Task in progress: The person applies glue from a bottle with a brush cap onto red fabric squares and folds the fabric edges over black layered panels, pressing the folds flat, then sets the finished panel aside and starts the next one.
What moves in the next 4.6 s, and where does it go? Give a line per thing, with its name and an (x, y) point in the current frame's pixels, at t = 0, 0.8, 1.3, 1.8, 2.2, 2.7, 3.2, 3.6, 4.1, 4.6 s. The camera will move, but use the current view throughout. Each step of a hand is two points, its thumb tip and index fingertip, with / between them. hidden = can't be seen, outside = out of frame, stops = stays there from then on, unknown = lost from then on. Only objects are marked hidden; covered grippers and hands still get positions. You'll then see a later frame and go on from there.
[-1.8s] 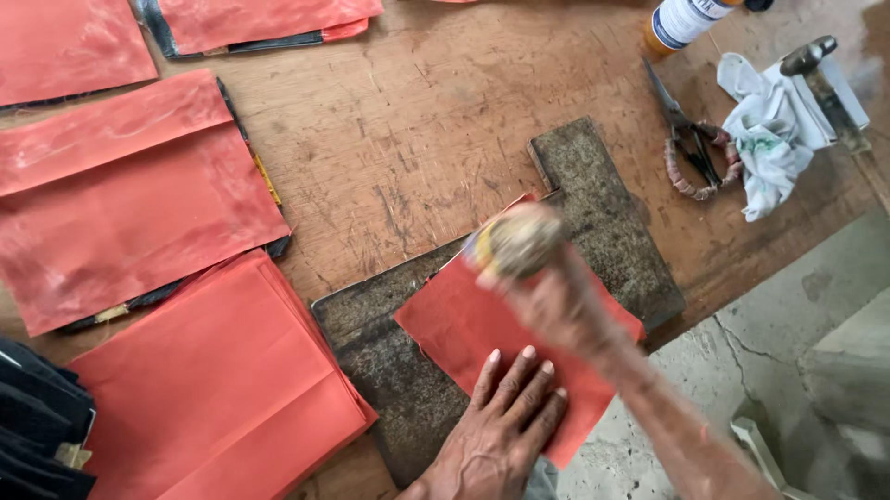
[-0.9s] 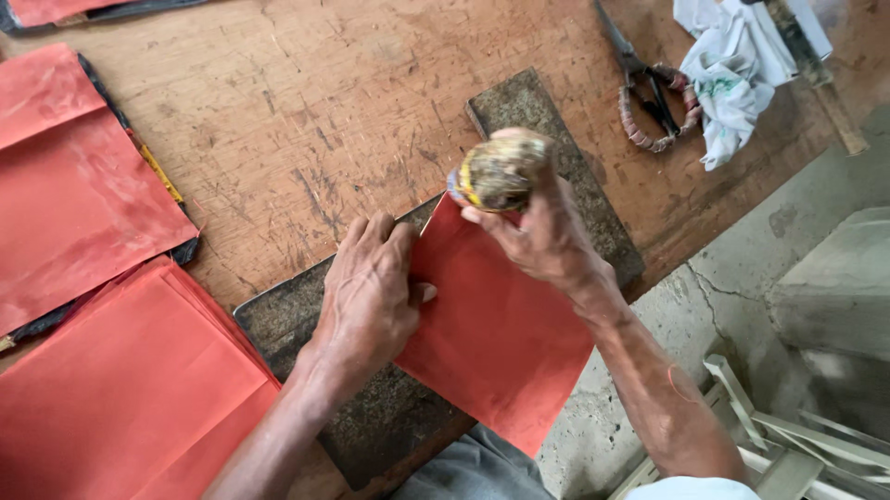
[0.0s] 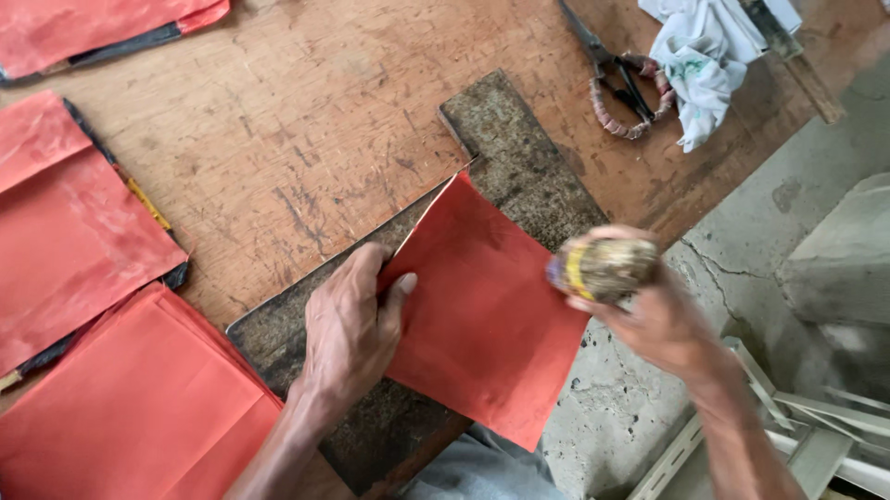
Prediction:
glue bottle with yellow label and crusted top: (601, 269) (527, 226) (550, 263) (564, 257) (491, 376) (607, 188) (570, 188) stops
red-lined patchwork panel with cream zipper slot: (484, 308) (424, 301) (426, 307) (446, 270) (455, 265) (436, 301) (402, 294) (385, 223) (306, 135) (190, 192)
left hand: (407, 277)/(388, 265) (335, 293)/(317, 274) (337, 305)/(319, 292) (358, 282)/(341, 273) (363, 280)/(346, 264) (294, 282)/(287, 265) (303, 322)/(299, 274) (317, 340)/(311, 281) (199, 169)/(206, 117) (121, 224)/(171, 102)
right hand: (568, 303)/(576, 252) (496, 257)/(515, 197) (513, 292)/(531, 241) (530, 286)/(555, 239) (465, 392)/(495, 333) (564, 201)/(655, 131) (577, 228)/(652, 166) (468, 293)/(481, 216) (430, 131)/(398, 108) (304, 281)/(263, 210)

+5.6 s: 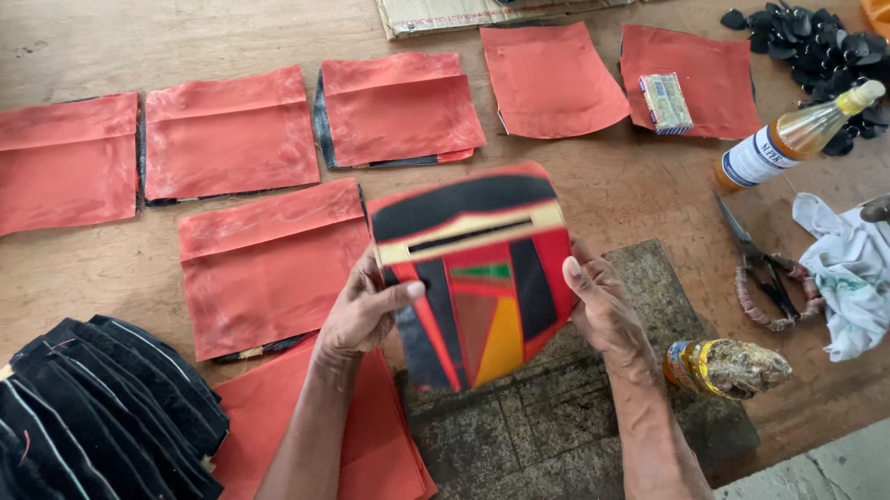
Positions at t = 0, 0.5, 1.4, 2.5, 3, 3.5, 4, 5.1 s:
red-lined patchwork panel with cream zipper slot: (476, 278) (482, 302) (488, 306) (425, 269) (492, 246) (509, 262) (507, 277) (555, 68)
left hand: (419, 285)/(414, 231) (416, 265)/(418, 225) (422, 269)/(420, 219) (365, 260)/(405, 241) (386, 239)/(433, 237) (437, 269)/(442, 233) (407, 246)/(433, 246) (478, 287)/(468, 259)
right hand: (567, 265)/(546, 230) (556, 269)/(550, 230) (557, 269)/(555, 223) (556, 304)/(554, 266) (572, 327)/(581, 283) (530, 368)/(525, 340) (536, 363)/(533, 337) (564, 96)/(575, 90)

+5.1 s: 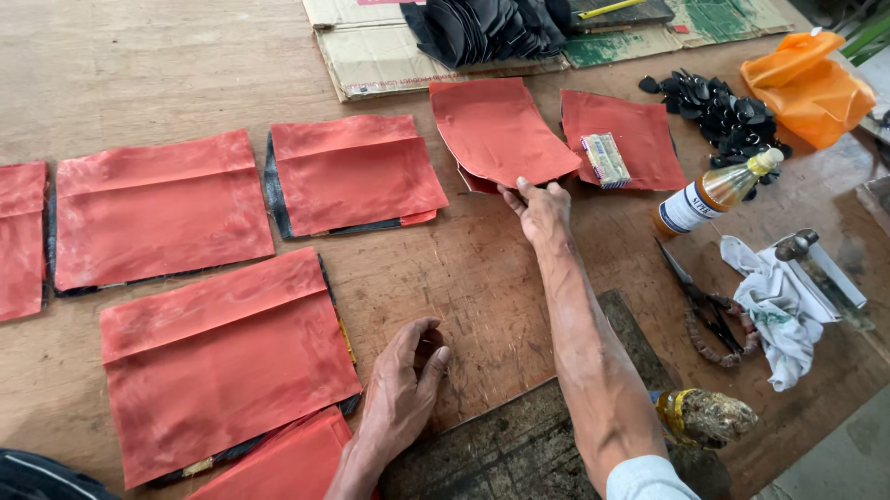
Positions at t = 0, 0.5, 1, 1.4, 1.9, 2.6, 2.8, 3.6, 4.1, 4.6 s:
red fabric square: (356, 172) (356, 172) (355, 177) (426, 284) (490, 354) (510, 465) (514, 467) outside outside (528, 424)
black, red and yellow patchwork panel: (275, 190) (275, 190) (273, 188) (345, 255) (433, 238) (473, 354) (467, 349) (503, 488) outside outside
left hand: (445, 351)/(432, 321) (447, 351)/(435, 322) (445, 338)/(430, 308) (394, 308)/(398, 287) (427, 365)/(434, 333) (441, 463)/(420, 408) (430, 466)/(419, 408) (445, 481)/(421, 408) outside/(576, 460) (547, 494)/(486, 397)
right hand: (512, 158)/(520, 152) (420, 186)/(452, 193) (412, 192)/(424, 201) (463, 347)/(457, 351) (646, 426)/(749, 407) outside outside outside (593, 482)/(602, 426) (557, 379)/(575, 338)

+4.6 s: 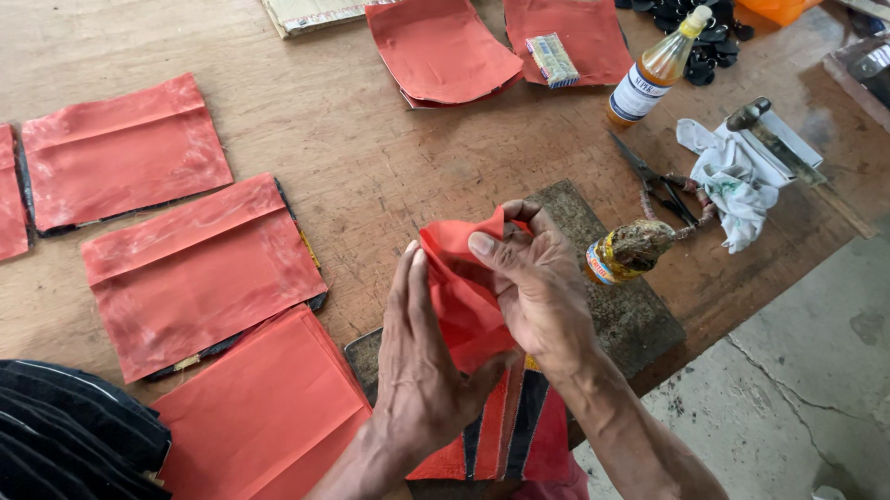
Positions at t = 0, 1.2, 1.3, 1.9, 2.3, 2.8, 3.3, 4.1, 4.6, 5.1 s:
red fabric square: (466, 285) (457, 209) (461, 235) (474, 342) (449, 319) (481, 353) (470, 366) (468, 348) stops
left hand: (495, 350)/(417, 258) (397, 259)/(403, 228) (399, 268)/(406, 253) (409, 405)/(401, 356) (406, 401)/(391, 340) (413, 426)/(402, 368) (403, 444)/(371, 351) (393, 421)/(383, 345) (406, 433)/(408, 400) (425, 446)/(405, 383)
right hand: (486, 239)/(505, 205) (522, 266)/(532, 249) (533, 288)/(544, 273) (552, 368)/(562, 345) (558, 345)/(566, 327) (565, 388)/(575, 354) (560, 406)/(565, 365) (599, 383)/(580, 371) (572, 406)/(578, 377) (566, 410)/(578, 379)

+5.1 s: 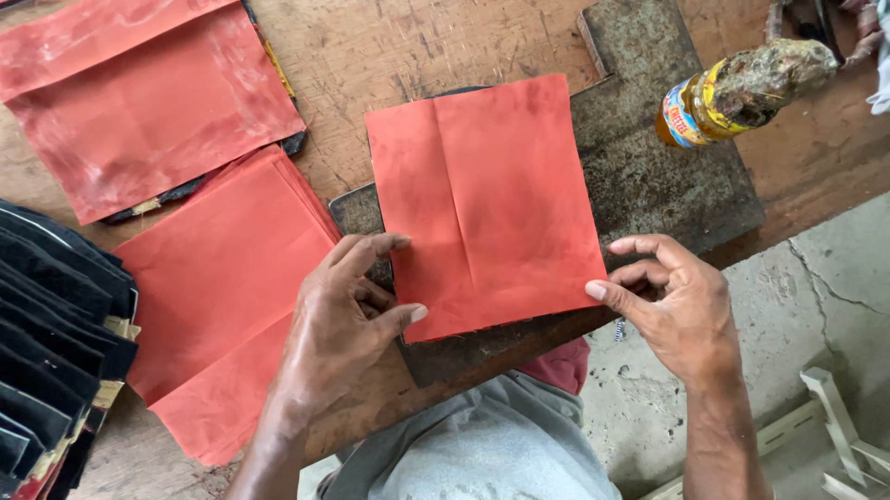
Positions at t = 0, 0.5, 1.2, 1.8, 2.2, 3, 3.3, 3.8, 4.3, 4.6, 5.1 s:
left hand: (424, 312)/(405, 243) (424, 315)/(409, 245) (420, 319)/(408, 246) (420, 321)/(407, 247) (419, 321)/(411, 250) (419, 321)/(415, 262) (418, 318)/(412, 260) (405, 321)/(416, 266) (493, 379)/(519, 316) (504, 375)/(519, 319) (411, 129)/(388, 78)
right hand: (592, 286)/(613, 254) (594, 289)/(619, 247) (598, 291)/(620, 240) (597, 292)/(622, 242) (594, 289)/(623, 240) (593, 290)/(624, 239) (593, 290)/(622, 239) (592, 292)/(623, 241) (591, 288)/(621, 241) (609, 265)/(624, 235) (548, 131)/(536, 95)

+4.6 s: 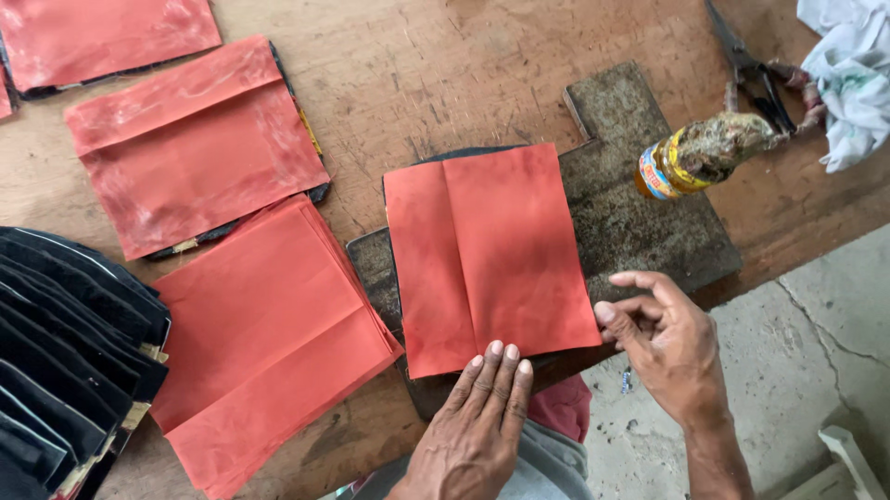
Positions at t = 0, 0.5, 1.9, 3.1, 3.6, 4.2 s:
red fabric square: (491, 257) (493, 260) (508, 271) (502, 315) stops
black, red and yellow patchwork panel: (470, 151) (470, 151) (482, 163) (495, 194) (473, 200) (472, 201)
left hand: (505, 415)/(519, 359) (421, 186)/(403, 144) (463, 196)/(453, 172) (463, 218)/(463, 211) (468, 231)/(440, 192) (460, 220)/(433, 196)
right hand: (602, 309)/(615, 281) (541, 188)/(529, 159) (515, 168)/(529, 137) (522, 224)/(535, 205) (504, 227)/(517, 203) (496, 215)/(512, 197)

